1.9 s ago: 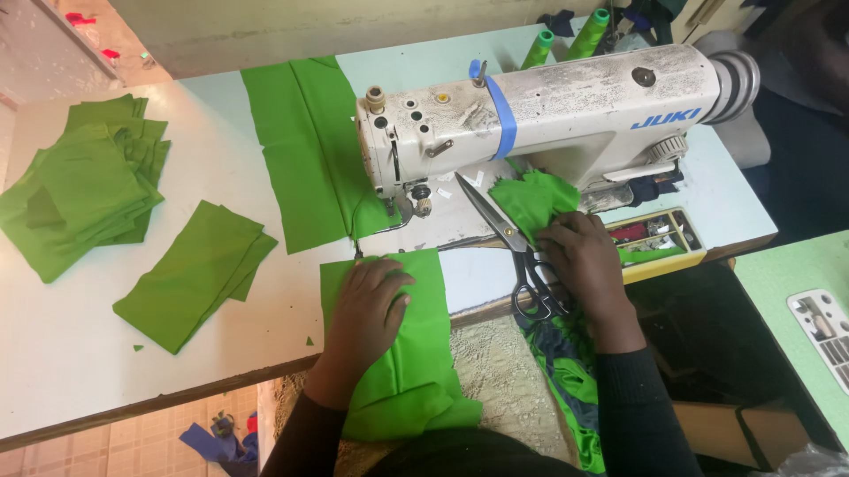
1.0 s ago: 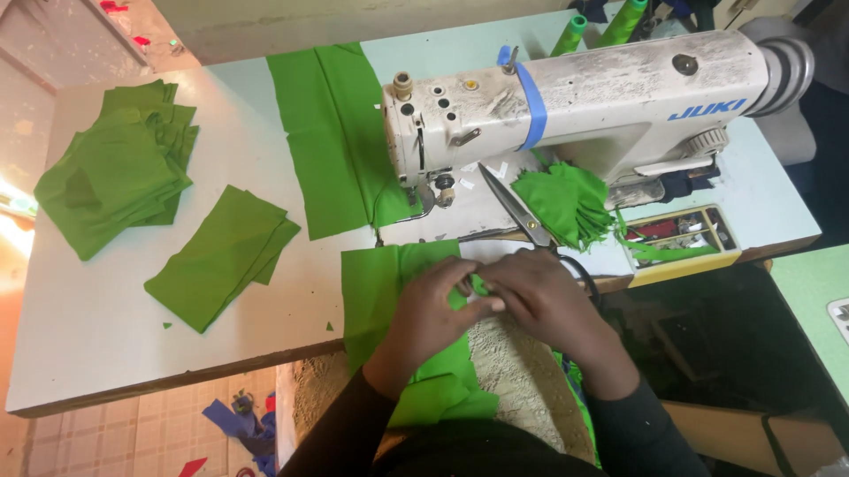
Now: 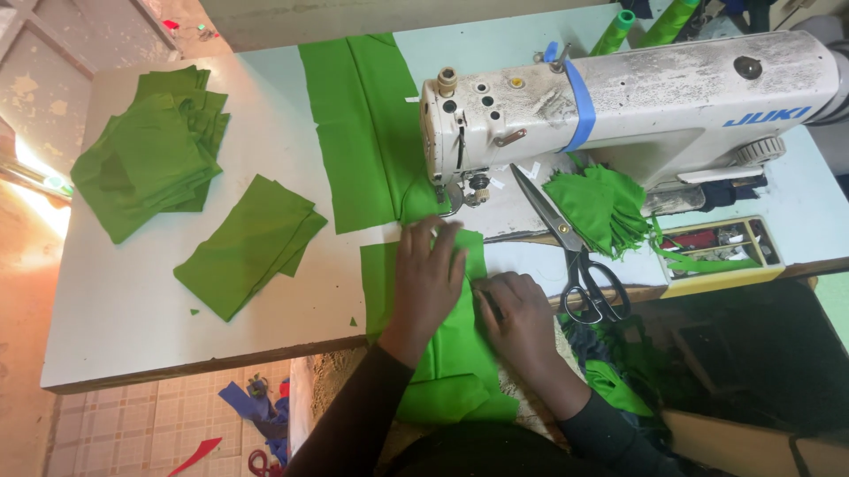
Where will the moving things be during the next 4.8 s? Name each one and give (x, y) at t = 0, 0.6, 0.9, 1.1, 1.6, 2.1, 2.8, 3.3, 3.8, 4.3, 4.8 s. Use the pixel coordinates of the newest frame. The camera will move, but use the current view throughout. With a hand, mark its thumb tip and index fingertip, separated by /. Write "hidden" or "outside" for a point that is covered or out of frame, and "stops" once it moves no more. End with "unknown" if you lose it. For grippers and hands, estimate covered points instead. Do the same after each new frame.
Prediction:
green fabric panel: (438, 331) (421, 308) (420, 304) (420, 301) (414, 281) (412, 276) (399, 272) (396, 281) (395, 275) stops
small green fabric triangle: (460, 244) (431, 208) hidden hidden hidden hidden hidden hidden hidden hidden hidden
small white label: hidden hidden hidden hidden hidden hidden (495, 179) (487, 196) (471, 275) (453, 287) (460, 281)
left hand: (461, 251)/(457, 225) (450, 243)/(436, 211) (450, 241)/(433, 210) (448, 238)/(433, 207) (443, 214)/(428, 186) (447, 220)/(426, 180) (455, 304)/(451, 265) (450, 303)/(446, 266) (452, 283)/(457, 262) (445, 283)/(444, 278) (450, 282)/(439, 289)
right hand: (475, 295)/(474, 288) (634, 207)/(642, 191) (660, 199)/(675, 170) (663, 199)/(676, 171) (662, 205)/(667, 183) (610, 193)/(607, 176) (497, 191)/(494, 182) (494, 200)/(489, 194) (484, 272)/(478, 268) (480, 286)/(457, 274) (473, 324)/(466, 313)

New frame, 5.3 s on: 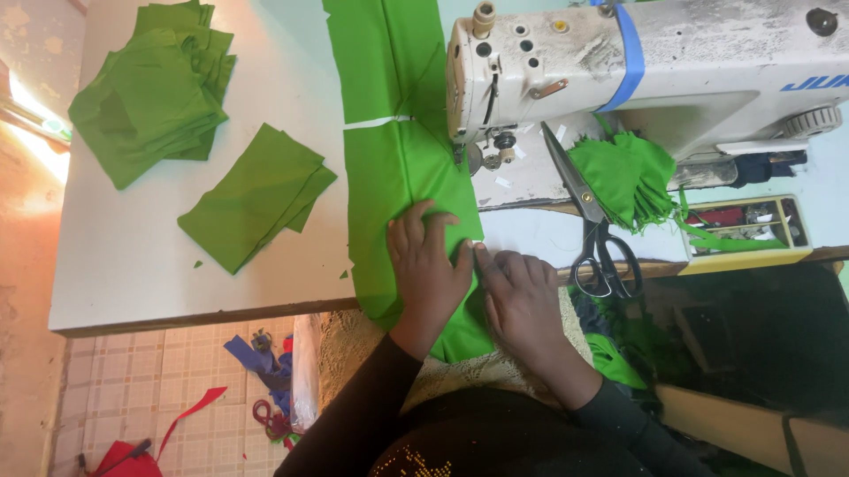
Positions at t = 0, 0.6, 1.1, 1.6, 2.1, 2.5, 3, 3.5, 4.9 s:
green fabric panel: (418, 228) (404, 173) (407, 158) (411, 161) (406, 167) (406, 167) (406, 167) (406, 165) (397, 123)
small green fabric triangle: hidden hidden (632, 189) (646, 201) (614, 283) (506, 317) (473, 270) (468, 247) (455, 203)
small white label: (475, 244) (457, 162) hidden hidden hidden hidden hidden hidden (427, 66)
left hand: (466, 245)/(454, 227) (450, 166)/(434, 131) (448, 164)/(437, 119) (459, 237)/(460, 210) (584, 294)/(590, 248) (535, 341)/(530, 341) (473, 286)/(483, 259) (453, 257)/(464, 247) (460, 215)/(462, 190)
right hand: (486, 286)/(477, 250) (471, 207)/(466, 175) (622, 210)/(621, 193) (633, 222)/(638, 213) (619, 268)/(623, 242) (501, 275)/(496, 258) (504, 255)/(499, 250) (477, 229)/(477, 226) (481, 193)/(468, 175)

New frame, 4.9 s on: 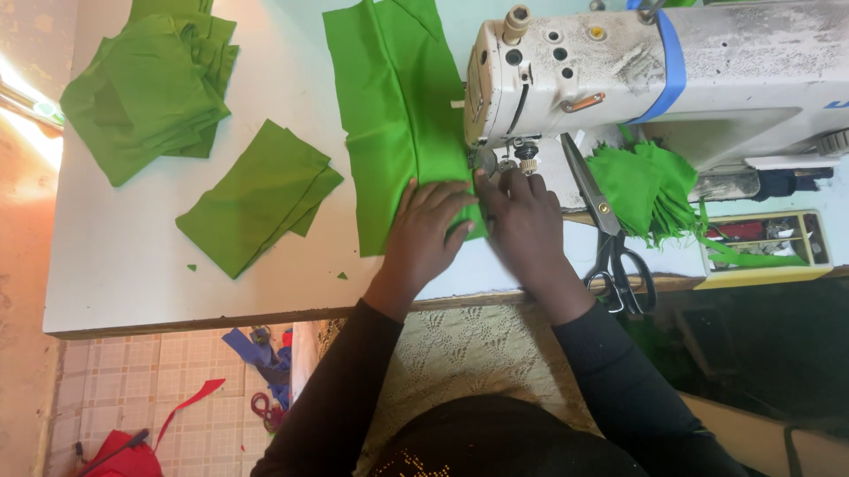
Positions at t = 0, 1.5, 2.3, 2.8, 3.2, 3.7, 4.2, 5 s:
green fabric panel: (407, 126) (395, 75) stops
green fabric panel: (257, 197) (252, 206) (407, 287) (485, 337) (492, 356) (486, 350) (470, 341) (457, 295)
left hand: (472, 224)/(475, 199) (246, 179)/(234, 173) (445, 279)/(434, 235) (521, 320)/(514, 254) (536, 322)/(511, 260) (538, 328)/(514, 273) (507, 304)/(476, 245) (396, 265)/(405, 227)
right hand: (494, 203)/(481, 183) (494, 263)/(486, 242) (536, 292)/(527, 273) (536, 321)/(546, 320) (555, 329)/(564, 321) (546, 324)/(553, 321) (517, 327)/(530, 305) (525, 289)/(534, 269)

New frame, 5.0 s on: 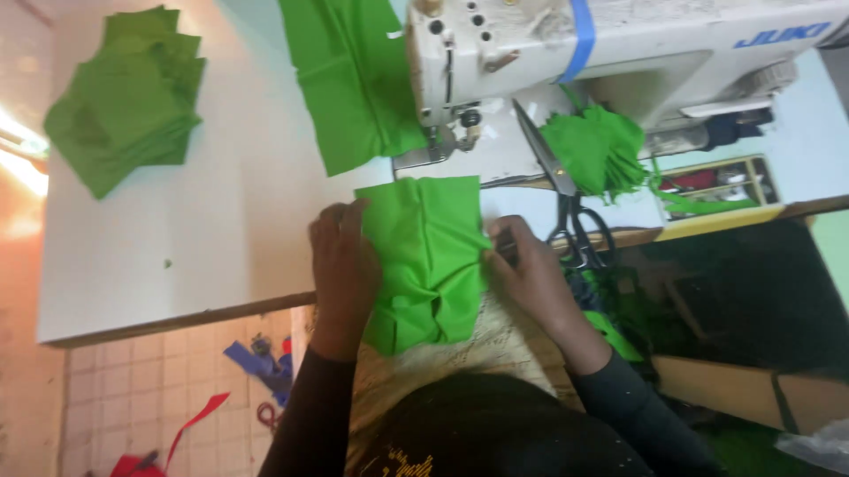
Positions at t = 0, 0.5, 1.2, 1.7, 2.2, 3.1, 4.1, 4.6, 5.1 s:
green fabric panel: (419, 262) (416, 263) (420, 258) (412, 257) (411, 247) (399, 229) (385, 222) (384, 214) (384, 211)
small green fabric triangle: hidden (613, 171) (461, 196) (445, 192) (440, 178) (418, 141) hidden hidden hidden
small white label: hidden hidden hidden hidden hidden hidden hidden (458, 158) (463, 208)
left hand: (363, 243)/(367, 205) (442, 237)/(446, 209) (450, 201)/(440, 187) (438, 191)/(420, 184) (461, 203)/(449, 169) (436, 166)/(418, 133) (442, 228)/(437, 197) (445, 219)/(452, 206) (445, 214)/(459, 214)
right hand: (487, 253)/(494, 234) (607, 190)/(601, 181) (539, 207)/(537, 193) (477, 217)/(466, 210) (479, 225)/(474, 216) (663, 141)/(658, 128) (489, 144)/(489, 130) (459, 148)/(471, 146) (466, 204)/(467, 198)

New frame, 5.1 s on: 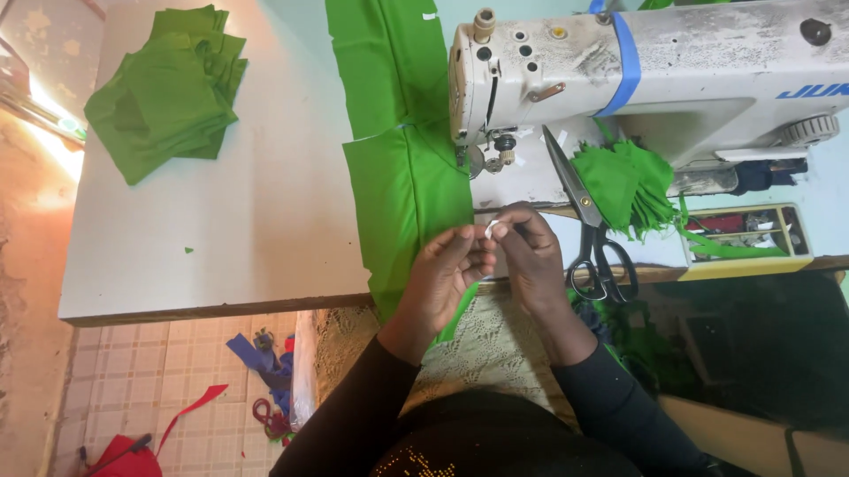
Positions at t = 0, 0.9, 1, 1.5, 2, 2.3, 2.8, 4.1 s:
green fabric panel: (411, 225) (415, 234) (414, 230) (412, 182) (412, 163) stops
small green fabric triangle: hidden hidden hidden hidden hidden (619, 192) (623, 189) (477, 263)
small white label: (491, 229) (471, 254) (470, 252) (463, 180) hidden hidden hidden hidden
left hand: (473, 234)/(486, 235) (463, 251)/(452, 238) (462, 248)/(449, 226) (455, 179)/(434, 137) (435, 189)/(435, 155) (443, 216)/(445, 188) (452, 269)/(457, 237) (463, 253)/(458, 249)
right hand: (495, 226)/(496, 221) (473, 326)/(465, 295) (471, 325)/(463, 292) (462, 241)/(461, 213) (567, 197)/(564, 180) (605, 213)/(605, 202) (621, 195)/(617, 189) (496, 252)/(488, 243)

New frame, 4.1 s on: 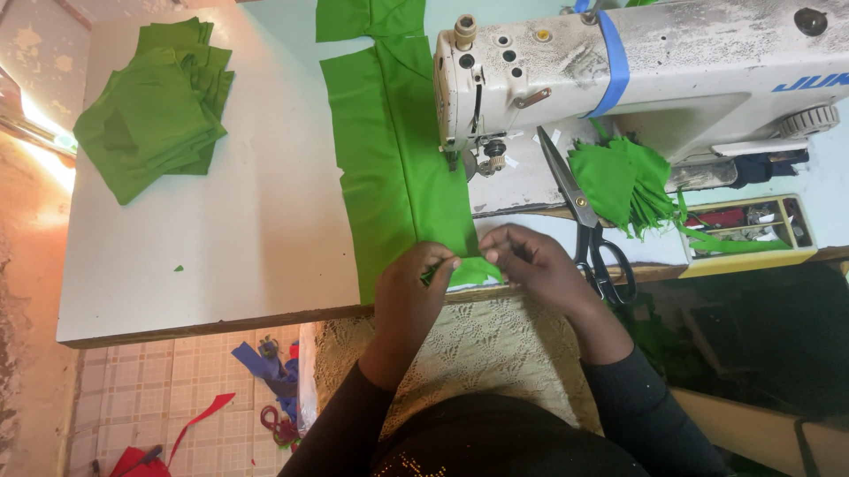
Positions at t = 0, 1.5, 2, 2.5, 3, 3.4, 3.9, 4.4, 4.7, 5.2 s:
green fabric panel: (401, 170) (399, 163) (387, 122) (378, 92) (370, 94) (377, 91) stops
stack of green fabric pieces: (153, 109) (153, 109) (153, 109) (153, 109) (153, 109) (148, 109) (231, 220) (226, 229) (209, 245) (209, 245)
folded green fabric piece: hidden hidden hidden hidden hidden hidden hidden (225, 239) (192, 253) (473, 311)
small green fabric triangle: (470, 269) (460, 250) (448, 204) (432, 173) (431, 173) hidden hidden hidden hidden hidden
left hand: (455, 259)/(450, 255) (469, 266)/(470, 250) (457, 218)/(458, 198) (444, 179)/(439, 168) (436, 195)/(433, 167) (176, 43)/(145, 30) (239, 206)/(214, 182) (188, 219)/(190, 222) (167, 218)/(170, 215) (475, 303)/(478, 289)
right hand: (488, 257)/(479, 248) (485, 232)/(466, 225) (473, 202)/(461, 186) (693, 161)/(702, 137) (643, 183)/(652, 153) (449, 274)/(436, 245) (447, 265)/(433, 243) (456, 281)/(439, 255) (454, 283)/(439, 260) (485, 316)/(493, 295)

